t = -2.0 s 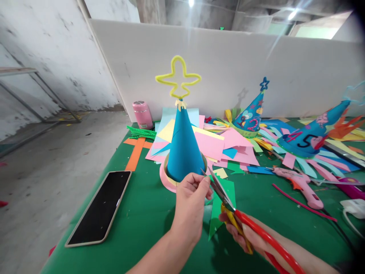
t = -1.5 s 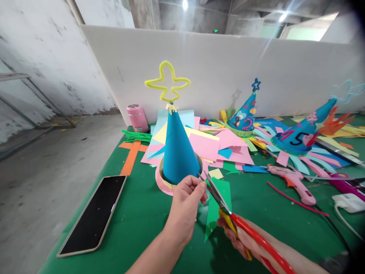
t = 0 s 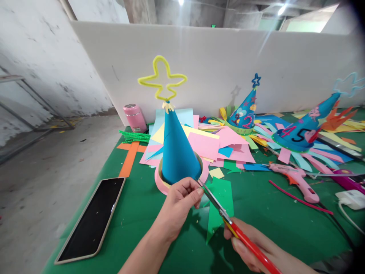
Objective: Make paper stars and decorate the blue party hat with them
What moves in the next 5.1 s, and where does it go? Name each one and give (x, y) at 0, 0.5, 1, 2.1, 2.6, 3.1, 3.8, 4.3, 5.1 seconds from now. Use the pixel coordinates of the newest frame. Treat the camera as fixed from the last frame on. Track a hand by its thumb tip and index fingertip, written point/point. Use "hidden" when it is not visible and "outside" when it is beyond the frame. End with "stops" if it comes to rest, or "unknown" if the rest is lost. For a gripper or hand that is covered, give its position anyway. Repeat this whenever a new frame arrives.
scissors with red and yellow handles: (229, 222) (229, 224) (229, 224) (229, 226) (232, 229) (236, 225) (255, 201) (250, 186) (250, 186)
small green paper star: (201, 186) (201, 188) (199, 187) (200, 188) (202, 190) (209, 189) (218, 189) (218, 191) (210, 189)
left hand: (204, 188)/(201, 196) (203, 189)/(200, 198) (201, 188)/(200, 198) (202, 190)/(199, 199) (204, 191)/(201, 202) (211, 190)/(207, 200) (219, 188)/(216, 195) (218, 190)/(215, 197) (209, 191)/(211, 194)
right hand: (240, 242)/(240, 256) (233, 243)/(241, 254) (232, 241)/(236, 253) (238, 248)/(241, 258) (239, 250)/(242, 262) (247, 245)/(247, 263) (252, 210)/(251, 208) (246, 196)/(243, 188) (214, 191)/(210, 194)

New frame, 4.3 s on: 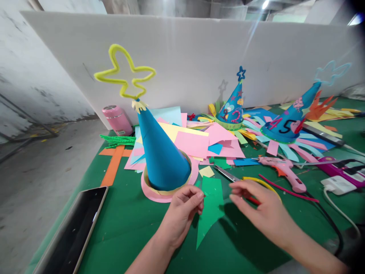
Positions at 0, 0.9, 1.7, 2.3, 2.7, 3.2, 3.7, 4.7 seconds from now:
small green paper star: (204, 194) (198, 192) stops
left hand: (204, 193)/(201, 200) (196, 194)/(200, 197) (196, 189)/(197, 197) (202, 193)/(199, 200) (201, 194)/(199, 200) (202, 196)/(201, 200) (197, 188)/(198, 203) (198, 191)/(194, 196)
right hand: (234, 195)/(231, 187) (202, 193)/(198, 197) (201, 194)/(201, 198) (202, 190)/(203, 197) (201, 187)/(203, 196) (202, 196)/(197, 196) (201, 197)/(198, 199) (200, 193)/(204, 204)

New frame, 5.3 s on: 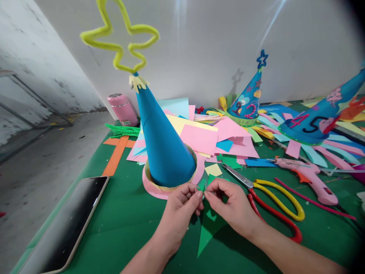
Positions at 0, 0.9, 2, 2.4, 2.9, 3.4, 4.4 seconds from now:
small green paper star: (204, 193) (206, 197) (205, 198) (204, 203) (204, 192) stops
left hand: (203, 191)/(201, 198) (206, 198)/(206, 204) (204, 197)/(204, 204) (206, 201)/(204, 208) (207, 193)/(203, 191) (201, 188)/(198, 199) (205, 196)/(202, 207)
right hand: (206, 193)/(209, 201) (208, 192)/(205, 195) (208, 193)/(203, 197) (207, 204)/(202, 201) (206, 186)/(210, 194) (207, 189)/(208, 197) (210, 191)/(209, 198)

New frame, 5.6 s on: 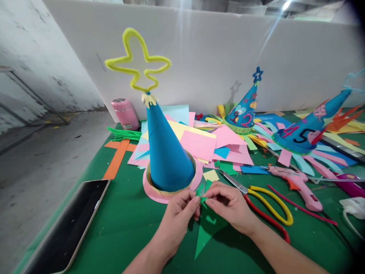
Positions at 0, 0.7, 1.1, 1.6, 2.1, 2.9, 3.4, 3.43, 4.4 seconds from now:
left hand: (202, 196)/(198, 210) (203, 198)/(201, 214) (207, 203)/(205, 202) (207, 201)/(205, 209) (202, 199)/(203, 204) (202, 200)/(201, 215) (204, 202)/(196, 213) (204, 202)/(196, 212) (197, 191)/(193, 203)
right hand: (208, 201)/(204, 202) (208, 202)/(209, 203) (210, 200)/(209, 203) (209, 202)/(207, 205) (207, 193)/(210, 199) (203, 196)/(206, 202) (205, 193)/(210, 204) stops

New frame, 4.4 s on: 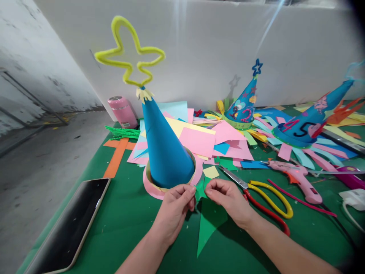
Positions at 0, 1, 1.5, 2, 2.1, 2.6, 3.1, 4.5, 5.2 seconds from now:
small green paper star: (200, 191) (202, 193) (202, 196) (204, 195) (204, 194) (201, 193) (200, 198) (203, 194) (203, 199)
left hand: (197, 187)/(194, 199) (203, 194)/(198, 201) (202, 195)/(195, 204) (202, 192)/(202, 206) (205, 195)/(204, 204) (201, 191)/(196, 200) (209, 200)/(205, 208) (205, 198)/(202, 196) (203, 196)/(201, 210)
right hand: (205, 190)/(209, 197) (211, 180)/(204, 196) (211, 184)/(205, 195) (207, 186)/(209, 200) (206, 189)/(209, 201) (211, 181)/(210, 192) (203, 196)/(206, 202) (208, 189)/(213, 200) (205, 196)/(212, 207)

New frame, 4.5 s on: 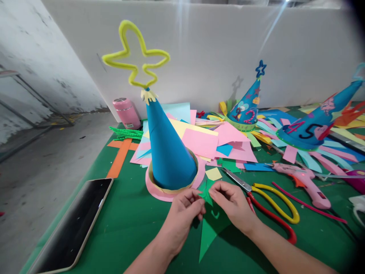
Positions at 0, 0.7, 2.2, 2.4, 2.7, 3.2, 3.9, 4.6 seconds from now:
small green paper star: (206, 196) (206, 201) (203, 198) (206, 198) (206, 197) (202, 195) (203, 194) (200, 191)
pink hot glue gun: (302, 180) (302, 180) (302, 180) (302, 180) (302, 180) (302, 176) (323, 173) hidden
left hand: (208, 199)/(205, 197) (205, 197)/(203, 212) (208, 199)/(205, 204) (207, 198)/(203, 202) (206, 199)/(203, 201) (203, 194)/(199, 201) (204, 193)/(201, 199) (200, 191)/(197, 195)
right hand: (211, 190)/(216, 202) (208, 198)/(215, 209) (208, 196)/(208, 205) (221, 185)/(216, 186) (260, 179)/(255, 176) (302, 185)/(309, 179) (321, 183)/(318, 183) unknown

